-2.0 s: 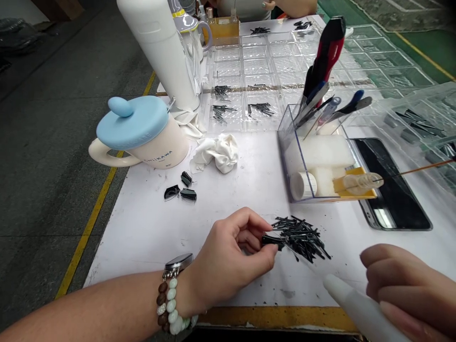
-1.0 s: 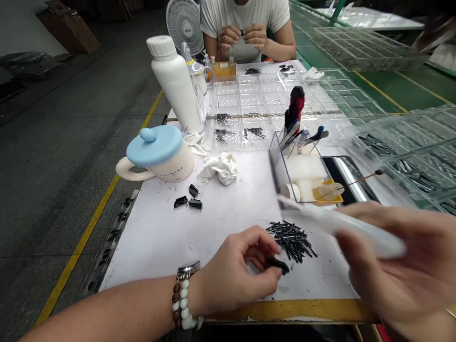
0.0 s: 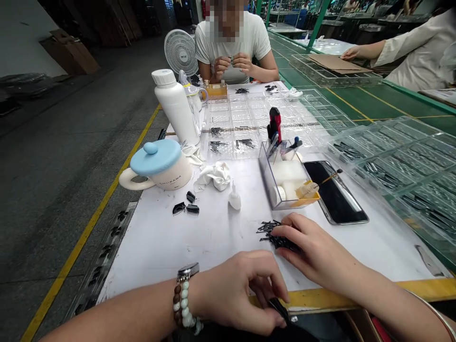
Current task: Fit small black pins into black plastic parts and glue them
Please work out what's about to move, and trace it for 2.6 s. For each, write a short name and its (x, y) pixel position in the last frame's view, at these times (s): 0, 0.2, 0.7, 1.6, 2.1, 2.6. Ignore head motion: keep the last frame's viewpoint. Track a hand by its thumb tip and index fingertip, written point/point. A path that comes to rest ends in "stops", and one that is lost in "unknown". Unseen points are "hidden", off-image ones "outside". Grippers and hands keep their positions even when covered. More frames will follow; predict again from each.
black plastic part: (279, 309) (274, 283) (259, 247) (265, 261) (266, 277) (267, 282)
thin black pin: hidden (286, 249) (284, 258) (285, 269) (285, 281) (287, 287)
left hand: (285, 333)/(283, 310) (283, 300)/(274, 275) (276, 260)/(255, 241) (278, 284)/(259, 258) (279, 299)/(261, 274) (283, 305)/(266, 286)
right hand: (283, 245)/(274, 238) (288, 248)/(286, 252) (293, 260)/(298, 260) (292, 272)/(290, 275) (298, 291)/(292, 292) (300, 291)/(293, 293)

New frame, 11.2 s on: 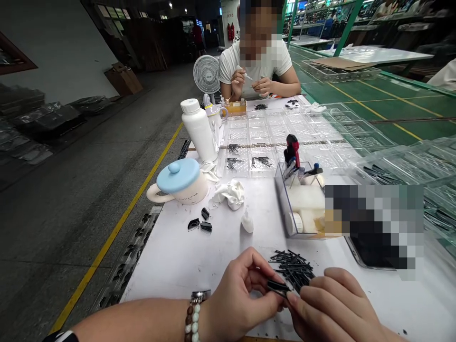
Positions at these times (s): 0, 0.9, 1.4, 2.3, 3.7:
left hand: (284, 306)/(268, 278) (282, 303)/(273, 279) (277, 293)/(271, 283) (272, 292)/(274, 290) (275, 303)/(279, 302)
right hand: (297, 298)/(290, 298) (296, 299)/(289, 297) (297, 293)/(290, 292) (296, 291)/(288, 291) (354, 287)/(360, 260)

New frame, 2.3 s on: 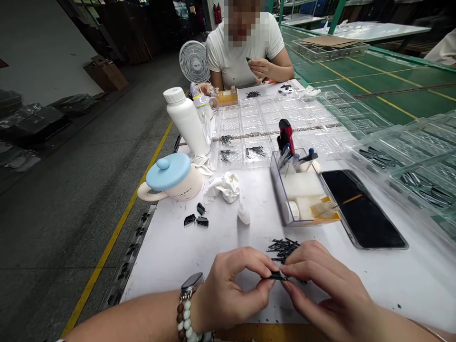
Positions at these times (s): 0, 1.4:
left hand: (270, 282)/(271, 281) (273, 293)/(277, 292)
right hand: (294, 280)/(285, 280) (351, 272)/(358, 246)

